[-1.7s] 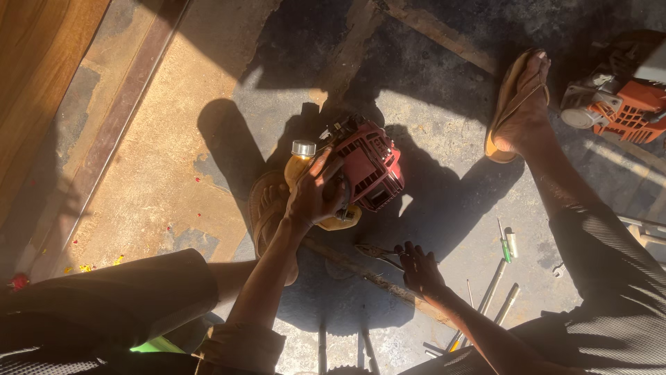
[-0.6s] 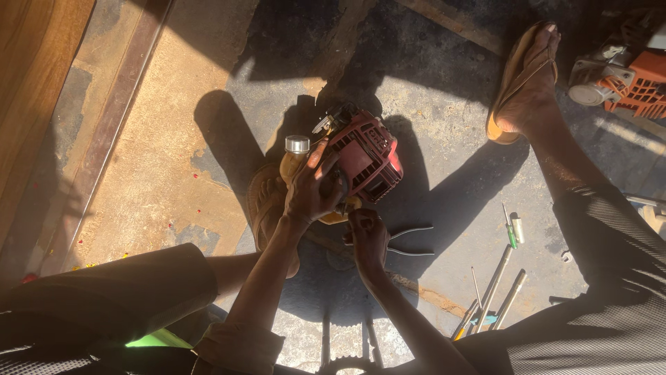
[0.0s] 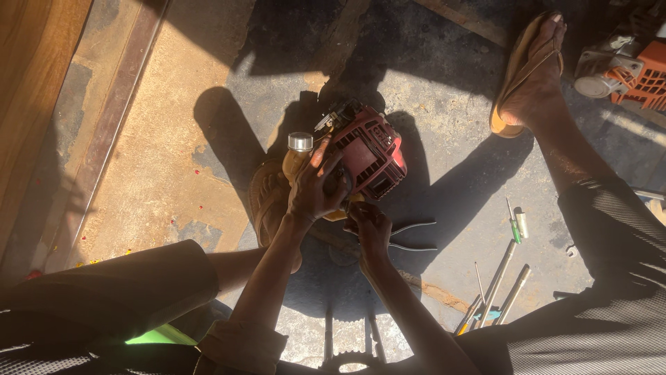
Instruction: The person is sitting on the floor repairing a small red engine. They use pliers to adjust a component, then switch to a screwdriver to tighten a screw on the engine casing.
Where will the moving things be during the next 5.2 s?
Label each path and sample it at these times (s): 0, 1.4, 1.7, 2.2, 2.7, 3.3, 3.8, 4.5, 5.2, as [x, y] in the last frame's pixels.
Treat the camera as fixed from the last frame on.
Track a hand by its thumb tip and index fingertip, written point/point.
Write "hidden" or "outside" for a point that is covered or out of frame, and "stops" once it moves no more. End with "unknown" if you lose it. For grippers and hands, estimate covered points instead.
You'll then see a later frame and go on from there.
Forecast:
yellow oil cap with dipstick: [355, 202] [357, 203] [358, 202] [357, 203] [356, 202] [356, 208] [357, 207] [426, 163] [395, 150]
left hand: [343, 179]/[339, 150] [345, 181]/[341, 150] [346, 180]/[341, 150] [344, 181]/[340, 150] [345, 181]/[340, 150] [344, 180]/[340, 149] [341, 182]/[339, 152] [332, 183]/[334, 155] [323, 195]/[313, 172]
right hand: [355, 206]/[353, 203] [358, 209]/[356, 205] [368, 208]/[364, 202] [367, 207]/[366, 204] [363, 209]/[361, 203] [358, 215]/[360, 206] [366, 211]/[365, 206] [426, 176]/[426, 172] [399, 154]/[390, 154]

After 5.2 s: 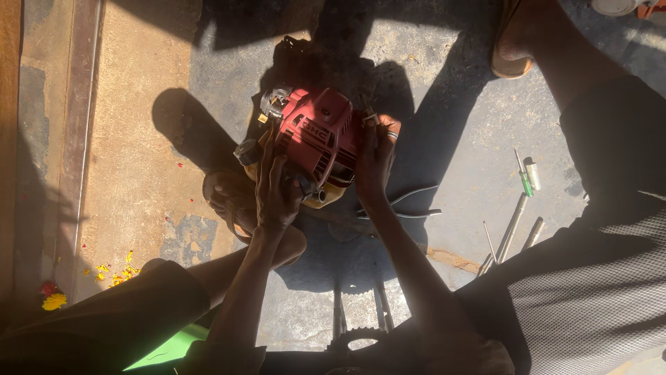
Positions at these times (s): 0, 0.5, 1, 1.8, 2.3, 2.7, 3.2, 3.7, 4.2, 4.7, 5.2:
small red engine: [310, 141] [293, 165] [290, 171] [302, 174] [332, 173] [345, 174] [355, 174] [352, 174] [361, 175] stops
yellow oil cap with dipstick: [369, 118] [336, 133] [335, 143] [354, 144] [382, 138] [414, 152] hidden hidden hidden hidden hidden
left hand: [295, 177]/[282, 153] [283, 210]/[264, 189] [268, 136]/[251, 117] [287, 145]/[273, 141] [313, 146]/[299, 145] [333, 132]/[323, 144] [345, 132]/[328, 150] [341, 138]/[324, 144] [351, 139]/[328, 137] stops
right hand: [372, 122]/[366, 123] [339, 141]/[340, 139] [338, 150]/[343, 146] [358, 149]/[356, 145] [381, 145]/[380, 145] [416, 152]/[418, 154] [394, 185]/[398, 187] [376, 194]/[377, 197] [374, 190]/[377, 198] [370, 188]/[381, 187] [365, 188]/[376, 187]

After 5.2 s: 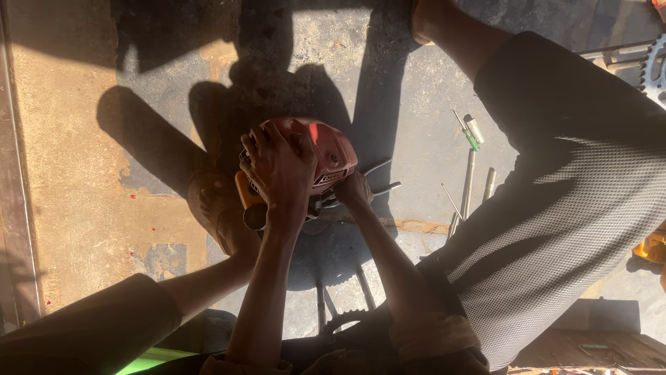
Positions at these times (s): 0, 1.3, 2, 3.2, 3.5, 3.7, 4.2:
small red engine: [312, 165] [320, 171] [332, 171] [323, 170] [322, 168] [320, 168] [309, 165]
left hand: [295, 135]/[271, 131] [309, 129]/[283, 131] [328, 138]/[294, 126] [318, 125]/[289, 124] [314, 128]/[285, 123] [312, 128]/[283, 121] [293, 130]/[273, 130]
right hand: [329, 176]/[340, 173] [347, 176]/[350, 178] [344, 175]/[346, 179] [329, 176]/[327, 182] [328, 176]/[326, 182] [329, 178]/[326, 179] [334, 178]/[332, 178]

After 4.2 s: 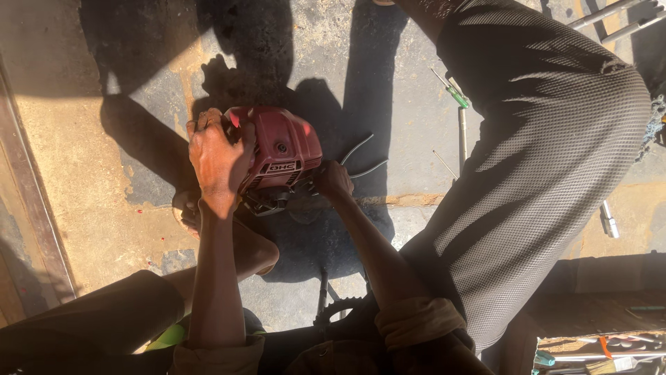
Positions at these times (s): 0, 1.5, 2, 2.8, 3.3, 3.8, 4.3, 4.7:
right hand: [317, 171]/[317, 172] [306, 171]/[307, 174] [299, 180]/[301, 178] [305, 180]/[306, 186] [307, 183]/[309, 181] [305, 181]/[306, 178] [306, 182]/[307, 175] [310, 174]/[307, 174]

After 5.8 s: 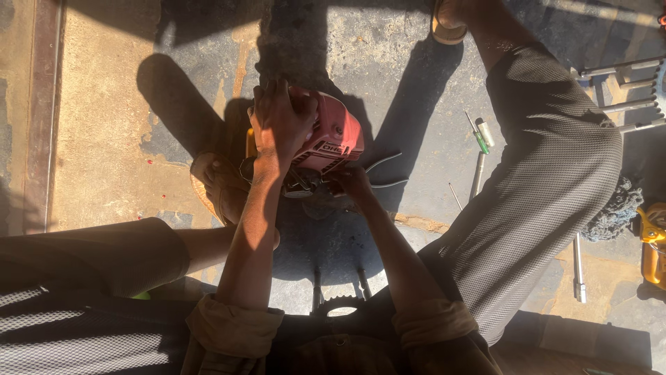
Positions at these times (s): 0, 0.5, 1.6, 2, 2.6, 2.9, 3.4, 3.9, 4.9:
small red engine: [314, 141] [316, 139] [314, 141] [314, 141] [312, 138] [311, 137] [314, 142] [312, 137] [305, 130]
metal pliers: [375, 175] [375, 175] [375, 175] [375, 175] [375, 175] [375, 175] [375, 175] [375, 175] [366, 200]
left hand: [307, 102]/[290, 91] [306, 96]/[289, 92] [302, 94]/[287, 94] [304, 95]/[287, 95] [297, 89]/[281, 89] [293, 87]/[281, 92] [309, 94]/[291, 89] [293, 83]/[283, 93] [288, 81]/[279, 91]
right hand: [329, 174]/[328, 174] [330, 172]/[327, 171] [328, 176]/[327, 170] [328, 171]/[325, 174] [327, 173]/[329, 167] [329, 169]/[330, 165] [327, 167]/[329, 167] [342, 179]/[345, 164] [368, 200]/[358, 192]

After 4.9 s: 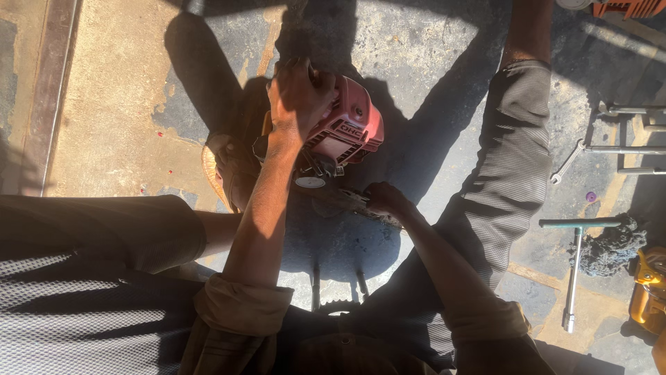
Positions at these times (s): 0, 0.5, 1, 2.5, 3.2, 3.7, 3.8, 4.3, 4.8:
small red engine: [331, 127] [332, 132] [331, 130] [328, 134] [328, 134] [325, 138] [325, 139] [327, 142] [327, 144]
metal pliers: [373, 205] [373, 207] [374, 199] [367, 202] [365, 191] [360, 196] [359, 198] [354, 204] [358, 211]
left hand: [323, 75]/[312, 83] [334, 79]/[319, 83] [332, 75]/[318, 85] [323, 74]/[314, 87] [324, 78]/[317, 86] [318, 75]/[316, 86] [319, 76]/[316, 86] [322, 76]/[317, 91] [324, 81]/[320, 94]
right hand: [373, 205]/[364, 196] [387, 211]/[372, 195] [382, 203]/[365, 181] [374, 199]/[375, 188] [391, 193]/[394, 190] [383, 196]/[391, 195] [379, 196]/[391, 195] [368, 202]/[386, 201] [370, 205]/[385, 199]

